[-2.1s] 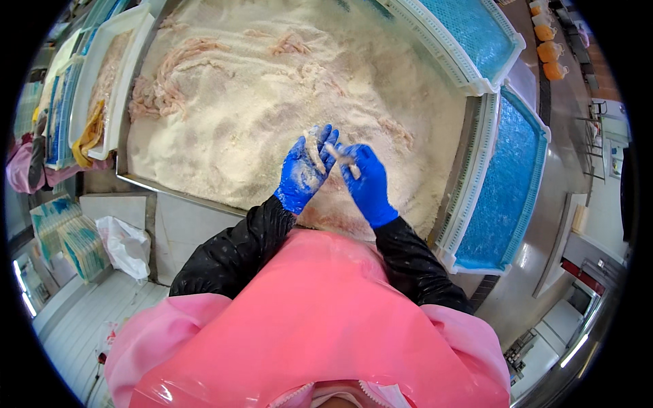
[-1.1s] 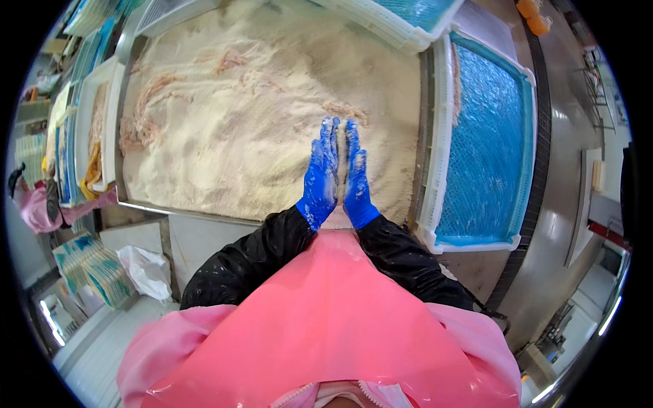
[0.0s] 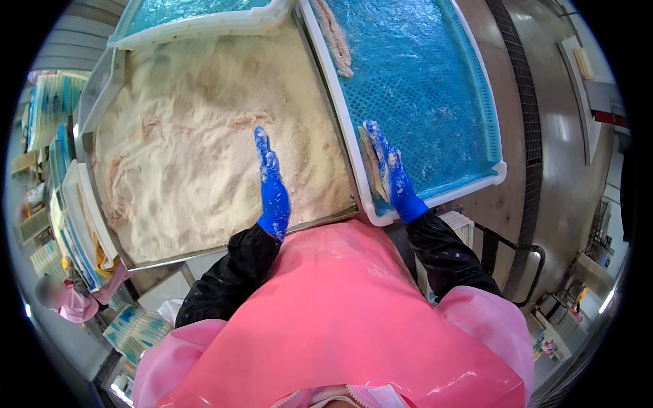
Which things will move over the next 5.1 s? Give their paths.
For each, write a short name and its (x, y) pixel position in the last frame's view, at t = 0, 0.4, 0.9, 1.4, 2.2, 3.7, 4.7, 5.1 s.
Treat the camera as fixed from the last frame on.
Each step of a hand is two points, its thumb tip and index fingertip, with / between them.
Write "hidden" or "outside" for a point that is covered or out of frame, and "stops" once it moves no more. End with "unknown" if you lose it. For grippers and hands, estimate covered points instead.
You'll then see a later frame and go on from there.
flour-coated meat strip: (250, 120) (250, 120) (250, 120) (232, 126) (246, 163) (246, 169) (245, 183) (313, 170)
left hand: (277, 157)/(262, 133) (278, 213)/(280, 186) (228, 189)/(226, 176) (228, 189)/(227, 175) (223, 156)/(228, 145) (227, 164)/(237, 149) (214, 166)/(248, 146) (250, 159)/(276, 149)
right hand: (392, 147)/(373, 126) (399, 157)/(388, 144) (267, 124)/(266, 112) (238, 134)/(237, 127) (248, 143)/(249, 123) (291, 184)/(291, 183) (261, 176)/(261, 157) (316, 161)/(305, 159)

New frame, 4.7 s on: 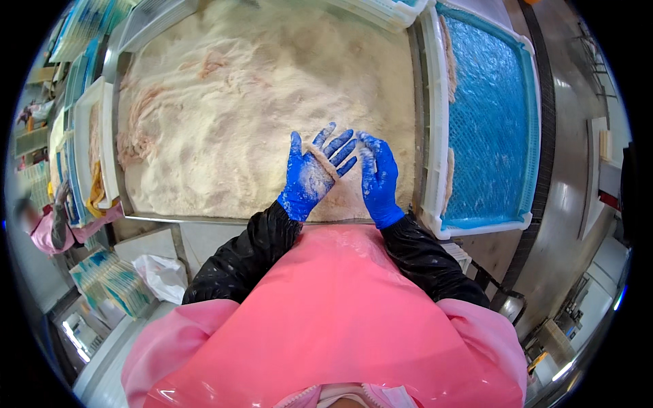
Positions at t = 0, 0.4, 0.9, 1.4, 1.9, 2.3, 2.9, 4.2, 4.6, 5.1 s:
flour-coated meat strip: (322, 161) (407, 172) (437, 126) (439, 136) hidden hidden hidden hidden hidden hidden
flour-coated meat strip: hidden hidden hidden hidden hidden (291, 140) (241, 149) (253, 146) (270, 150) (310, 150)
left hand: (295, 132)/(337, 125) (338, 139)/(359, 139) (319, 152)/(331, 148) (317, 158)/(321, 151) (307, 145)/(303, 129) (285, 130)/(302, 129) (243, 148)/(241, 135) (236, 137)/(254, 119) (253, 135)/(263, 115) (285, 132)/(298, 110)
right hand: (352, 161)/(354, 142) (415, 166)/(401, 160) (446, 125)/(445, 117) (444, 138)/(439, 122) (363, 143)/(368, 136) (299, 141)/(300, 118) (281, 99)/(285, 94) (288, 133)/(292, 122) (274, 164)/(276, 152) (313, 140)/(306, 113)

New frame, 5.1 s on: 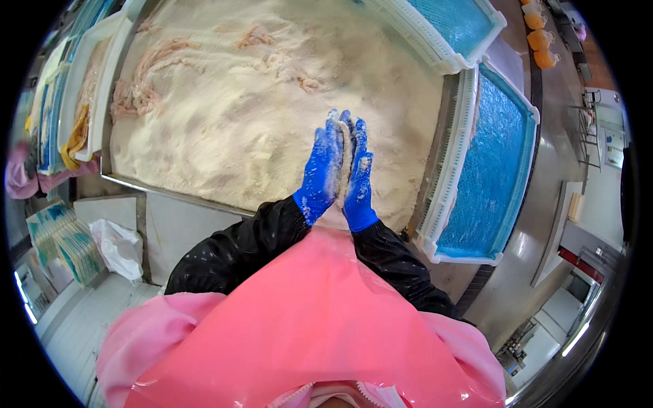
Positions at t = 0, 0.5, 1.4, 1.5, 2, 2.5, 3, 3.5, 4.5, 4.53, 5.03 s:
flour-coated meat strip: (345, 158) (406, 177) (454, 215) stops
flour-coated meat strip: hidden hidden hidden hidden (309, 84) (309, 84) (320, 156) (331, 159) (307, 155) (309, 156) (343, 176)
left hand: (329, 134)/(342, 116) (421, 169)/(418, 137) (365, 201)/(379, 171) (349, 207)/(366, 182) (289, 163)/(298, 150) (295, 160)/(298, 148) (275, 142)/(282, 124) (318, 162)/(335, 156) (294, 135)/(311, 119) (296, 135)/(313, 119) (339, 152)/(349, 132)
right hand: (362, 152)/(353, 122) (422, 183)/(429, 151) (457, 229)/(457, 210) (457, 233)/(460, 215) (343, 136)/(346, 122) (322, 101)/(325, 94) (333, 167)/(339, 165) (342, 119)/(345, 108) (316, 172)/(321, 152) (318, 167)/(323, 149) (348, 170)/(356, 133)

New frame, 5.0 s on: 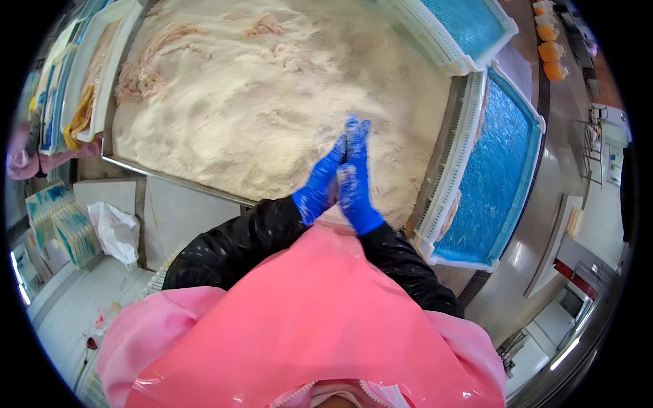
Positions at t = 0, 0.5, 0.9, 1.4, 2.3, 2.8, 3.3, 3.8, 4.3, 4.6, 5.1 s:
flour-coated meat strip: (343, 168) (377, 171) (439, 190) (483, 189) (456, 215) stops
flour-coated meat strip: hidden hidden hidden hidden hidden (295, 60) (287, 62) (307, 94) (324, 142) stops
left hand: (340, 144)/(351, 125) (357, 158)/(365, 138) (441, 176)/(436, 146) (407, 165)/(397, 138) (370, 177)/(370, 147) (287, 156)/(296, 140) (284, 154)/(289, 138) (284, 157)/(290, 141) (291, 129)/(300, 111) (313, 138)/(322, 118) (305, 130)/(302, 103)
right hand: (348, 162)/(358, 126) (382, 172)/(392, 135) (451, 184)/(447, 158) (501, 192)/(489, 165) (469, 217)/(467, 197) (340, 115)/(344, 98) (294, 70)/(304, 67) (316, 120)/(326, 115) (339, 145)/(346, 135) (335, 139)/(339, 129) (355, 132)/(361, 117)

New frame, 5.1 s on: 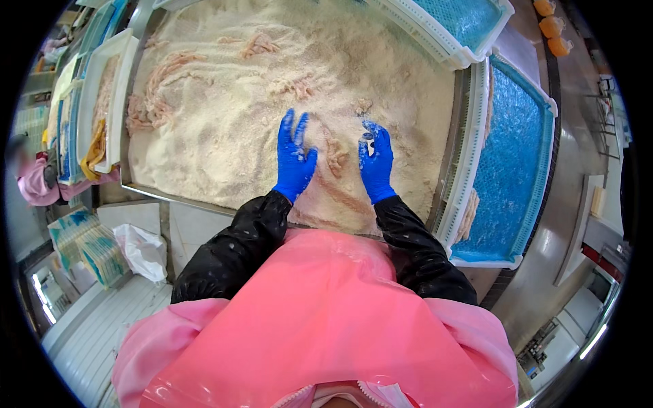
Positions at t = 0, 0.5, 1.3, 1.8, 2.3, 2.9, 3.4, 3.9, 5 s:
flour-coated meat strip: (335, 155) (338, 167) (323, 155) (313, 140) (311, 147) (314, 154) (340, 164) (348, 170) (370, 177)
left hand: (313, 145)/(307, 118) (330, 149)/(327, 130) (312, 127)/(335, 123) (318, 140)/(319, 125) (292, 132)/(316, 118) (300, 133)/(317, 117) (322, 138)/(344, 122) (334, 142)/(351, 125) (370, 156)/(379, 137)
right hand: (363, 141)/(368, 125) (350, 171)/(351, 157) (323, 143)/(330, 121) (366, 113)/(369, 105) (356, 117)/(355, 110) (350, 157)/(351, 148) (351, 158)/(349, 141) (354, 163)/(356, 153) (389, 186)/(391, 163)

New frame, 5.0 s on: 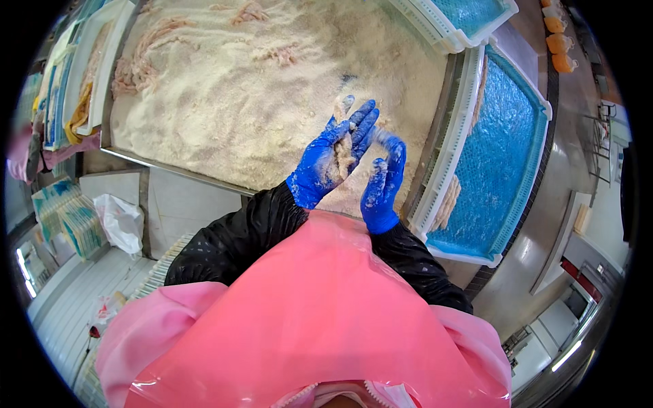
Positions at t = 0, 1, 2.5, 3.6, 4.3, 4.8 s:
flour-coated meat strip: (343, 146) (313, 136) (422, 166) (452, 208) (463, 207) hidden
left hand: (345, 125)/(358, 108) (304, 112)/(322, 98) (429, 163)/(428, 126) (368, 195)/(383, 166) (262, 133)/(271, 117) (263, 134)/(269, 122)
right hand: (362, 156)/(367, 134) (353, 138)/(354, 125) (428, 174)/(435, 143) (466, 207)/(460, 186) (341, 105)/(343, 86) (300, 63)/(309, 60)

